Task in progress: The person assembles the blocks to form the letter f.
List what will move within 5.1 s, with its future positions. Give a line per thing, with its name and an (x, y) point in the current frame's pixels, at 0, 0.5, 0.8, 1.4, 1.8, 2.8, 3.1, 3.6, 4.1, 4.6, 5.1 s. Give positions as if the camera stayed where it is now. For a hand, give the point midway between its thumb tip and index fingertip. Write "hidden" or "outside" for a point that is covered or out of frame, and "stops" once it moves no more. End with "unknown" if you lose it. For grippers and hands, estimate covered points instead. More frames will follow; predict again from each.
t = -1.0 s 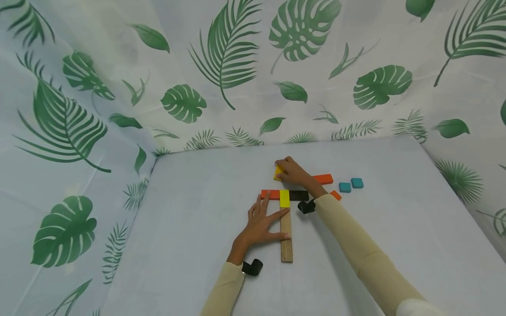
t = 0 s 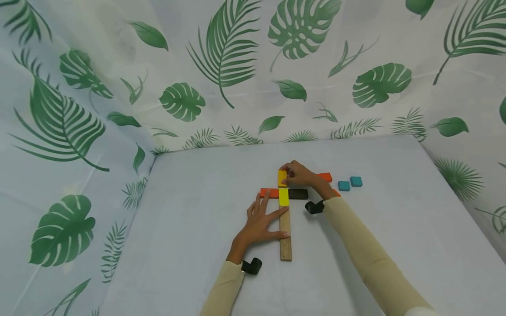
orange rectangular block: (324, 177) (324, 177) (324, 177) (324, 177) (324, 177) (324, 177) (324, 177) (324, 177) (324, 177) (324, 177) (314, 170)
right hand: (289, 177) (289, 178) (289, 178) (289, 179) (289, 179) (290, 179) (289, 179) (289, 178) (293, 171) (313, 170) (320, 172)

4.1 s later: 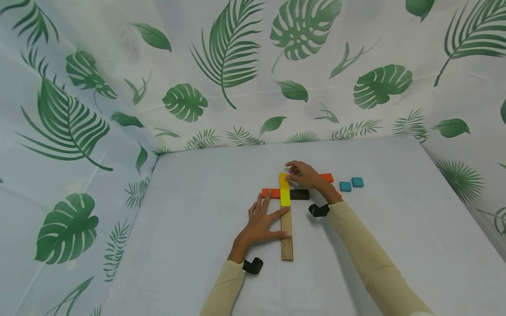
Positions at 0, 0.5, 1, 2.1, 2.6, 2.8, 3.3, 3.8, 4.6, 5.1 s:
orange rectangular block: (326, 177) (326, 177) (316, 170) (289, 165) stops
right hand: (294, 171) (314, 171) (322, 172) (295, 164) stops

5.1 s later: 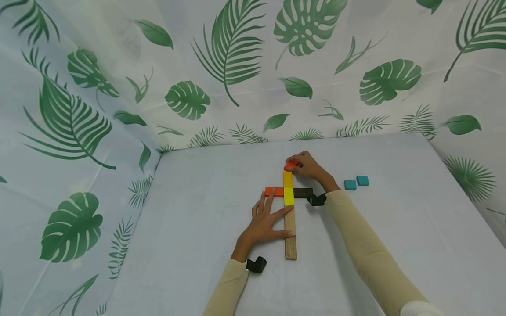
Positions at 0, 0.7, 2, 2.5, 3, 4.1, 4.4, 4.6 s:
teal square block: (363, 180) (363, 180) (364, 169) (332, 161) (310, 158) (304, 157) stops
right hand: (297, 165) (326, 160) (367, 169) (341, 159) (321, 156) (315, 157) stops

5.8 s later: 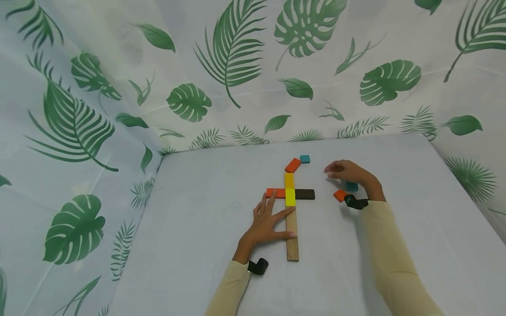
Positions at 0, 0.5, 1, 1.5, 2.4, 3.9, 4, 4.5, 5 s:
teal square block: (352, 186) (350, 184) (336, 173) (331, 166) (316, 160) stops
small orange square block: (340, 195) (340, 195) (340, 195) (340, 195) (340, 195) (339, 195) (339, 193) (337, 177) (328, 168)
right hand: (335, 173) (355, 185) (346, 173) (338, 166) (325, 159) (344, 195) (347, 194) (344, 179) (339, 170)

